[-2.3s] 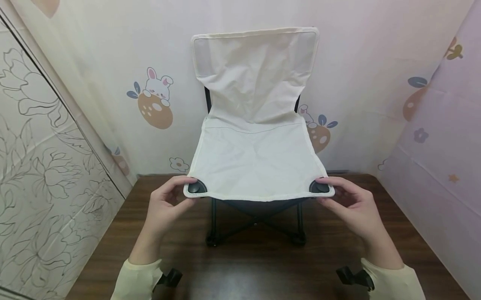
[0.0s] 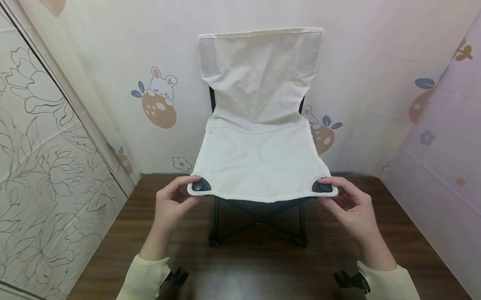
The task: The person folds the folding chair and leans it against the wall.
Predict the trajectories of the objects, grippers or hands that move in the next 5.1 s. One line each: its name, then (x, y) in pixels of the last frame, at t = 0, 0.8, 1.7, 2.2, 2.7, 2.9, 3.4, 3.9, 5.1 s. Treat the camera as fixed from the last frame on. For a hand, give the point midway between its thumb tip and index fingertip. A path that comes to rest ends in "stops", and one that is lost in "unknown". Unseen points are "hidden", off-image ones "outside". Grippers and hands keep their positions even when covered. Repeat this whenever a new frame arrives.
left hand: (206, 190) (207, 188) (209, 185) (210, 185) (211, 184) (211, 183) (211, 182) (211, 181) (214, 179)
right hand: (331, 192) (329, 191) (328, 187) (327, 187) (326, 185) (326, 184) (325, 183) stops

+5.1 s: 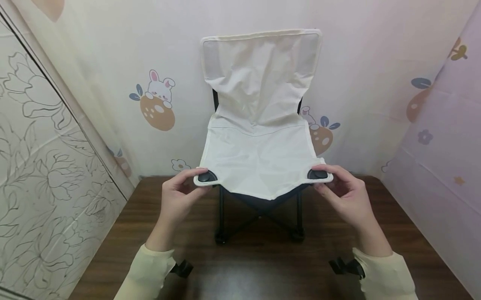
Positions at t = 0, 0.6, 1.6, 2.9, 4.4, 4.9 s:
left hand: (214, 180) (215, 179) (215, 176) (217, 175) (220, 171) (221, 170)
right hand: (324, 179) (324, 177) (321, 174) (320, 172) (317, 168) (316, 166)

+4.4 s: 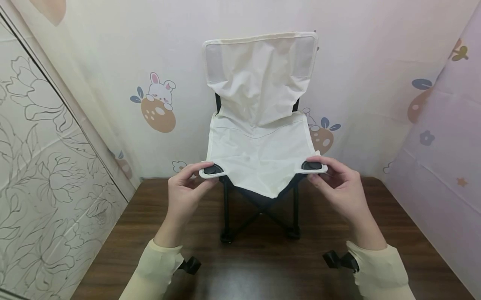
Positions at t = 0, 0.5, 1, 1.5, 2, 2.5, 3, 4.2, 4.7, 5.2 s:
left hand: (221, 173) (222, 172) (223, 170) (222, 169) (223, 168) (224, 166) (224, 166) (225, 164) stops
right hand: (318, 169) (317, 168) (316, 167) (315, 166) (313, 165) (313, 164) (312, 163) (310, 161) stops

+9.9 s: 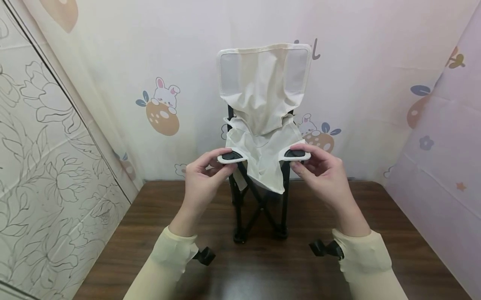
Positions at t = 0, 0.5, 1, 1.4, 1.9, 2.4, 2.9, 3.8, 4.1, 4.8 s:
left hand: (240, 159) (240, 159) (240, 158) (240, 158) (240, 157) (241, 157) (244, 157) (246, 155) stops

